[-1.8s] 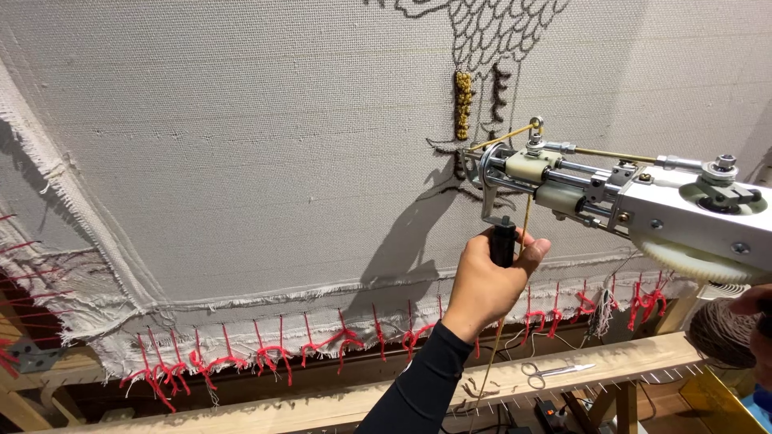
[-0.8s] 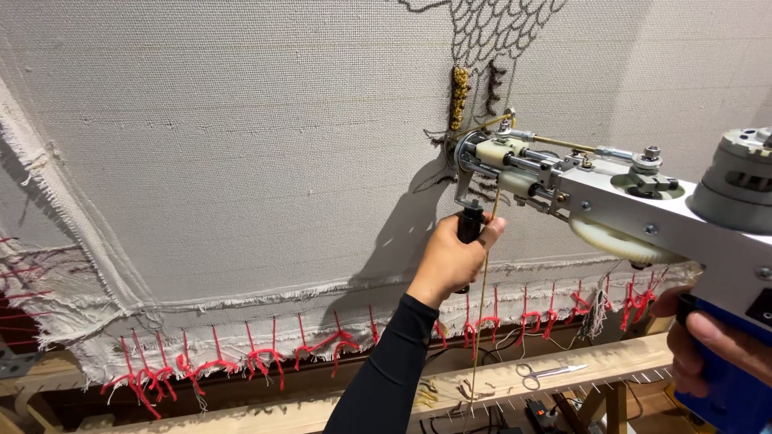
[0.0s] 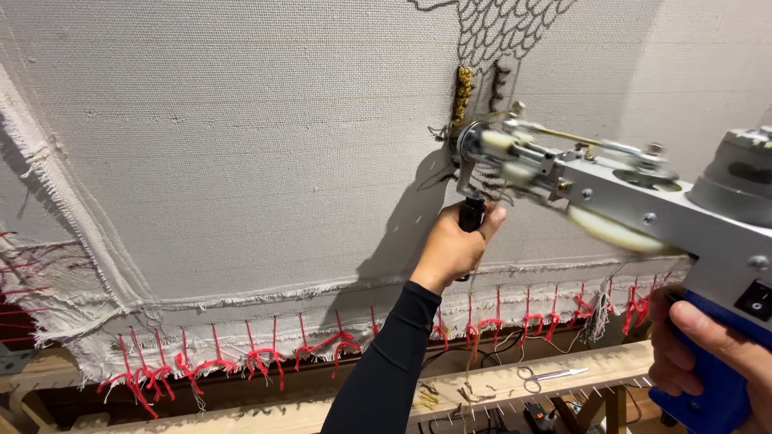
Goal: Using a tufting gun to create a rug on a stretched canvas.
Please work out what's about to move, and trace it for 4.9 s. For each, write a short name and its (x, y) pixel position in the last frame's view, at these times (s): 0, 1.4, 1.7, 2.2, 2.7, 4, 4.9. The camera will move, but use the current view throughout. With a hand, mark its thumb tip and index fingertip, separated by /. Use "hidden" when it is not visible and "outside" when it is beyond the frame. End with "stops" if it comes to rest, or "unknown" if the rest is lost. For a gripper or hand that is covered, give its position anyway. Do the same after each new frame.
silver tufting gun with blue grip: (615, 199) (669, 211) (663, 213) (660, 208) (631, 204) (686, 213) (663, 211)
left hand: (504, 213)/(493, 216) (549, 248)/(562, 254) (545, 260)/(555, 266) (559, 247)/(546, 259) (524, 220)/(531, 231) (556, 245)/(563, 251) (538, 255)/(551, 262)
right hand: (680, 309)/(658, 321) (742, 325)/(763, 380) outside/(725, 320) outside/(724, 314) (707, 315)/(672, 314) unknown

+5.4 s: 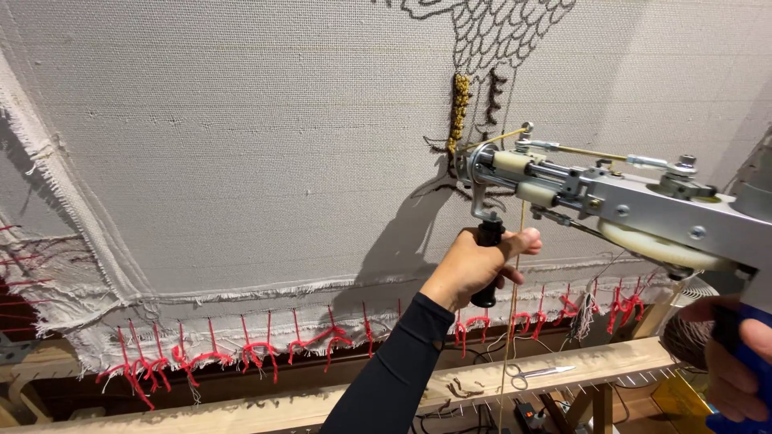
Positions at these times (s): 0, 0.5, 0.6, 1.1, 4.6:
silver tufting gun with blue grip: (630, 207) (620, 196) (618, 198) (623, 194) (646, 238)
left hand: (532, 233)/(536, 247) (511, 212)/(521, 223) (512, 214)/(520, 222) (512, 211)/(520, 218) (537, 261)/(539, 265)
right hand: (751, 322)/(686, 311) (698, 305)/(667, 317) (689, 304)/(658, 319) (701, 301)/(664, 313) (751, 352)/(675, 330)

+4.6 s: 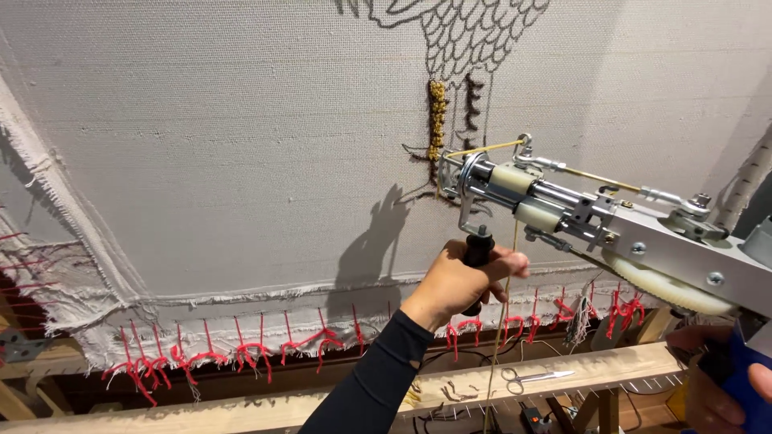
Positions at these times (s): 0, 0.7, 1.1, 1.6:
silver tufting gun with blue grip: (633, 237) (629, 218) (620, 213) (610, 202)
left hand: (518, 261)/(523, 265) (515, 258)/(520, 266) (525, 261)/(519, 267) (517, 237)/(517, 256)
right hand: (748, 355)/(671, 332) (753, 330)/(670, 313) (747, 324)/(666, 312) (737, 318)/(677, 297)

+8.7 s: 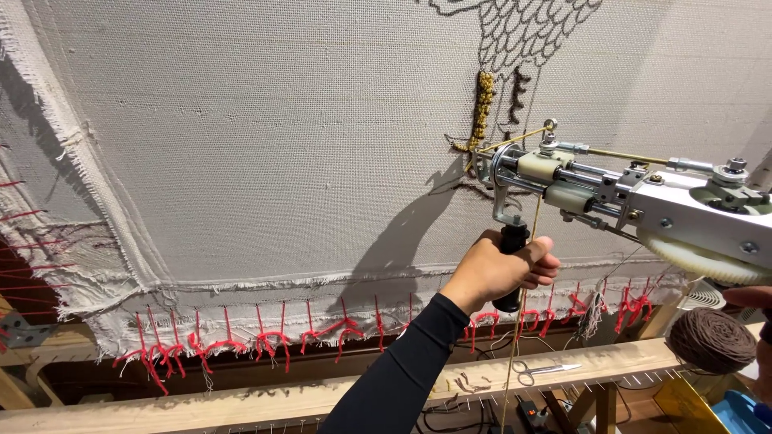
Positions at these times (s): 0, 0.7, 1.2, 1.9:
silver tufting gun with blue grip: (660, 210) (636, 206) (621, 211) (629, 205)
left hand: (547, 238)/(552, 266) (532, 224)/(541, 245) (518, 216)/(516, 227) (518, 213)/(520, 216)
right hand: (745, 330)/(734, 298) (737, 337)/(708, 296) (677, 327)/(669, 313) (685, 320)/(674, 318)

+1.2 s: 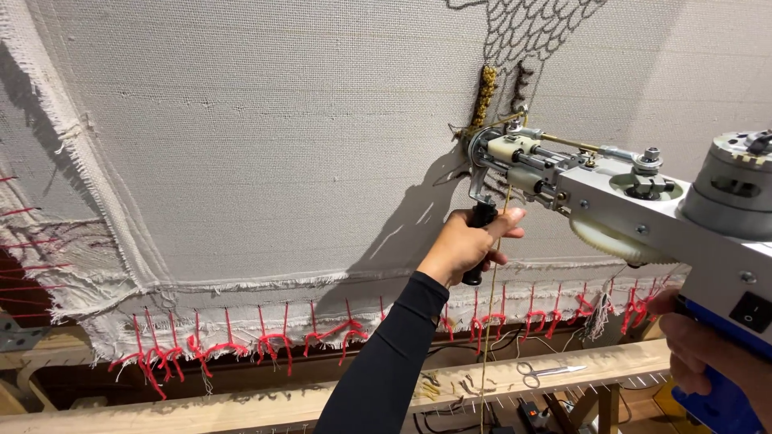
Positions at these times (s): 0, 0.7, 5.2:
silver tufting gun with blue grip: (619, 209) (626, 202) (646, 199)
left hand: (517, 213)/(515, 224) (518, 210)/(518, 213) (550, 225)/(538, 265)
right hand: (671, 322)/(663, 309) (679, 316)/(668, 314) (752, 320)/(703, 307)

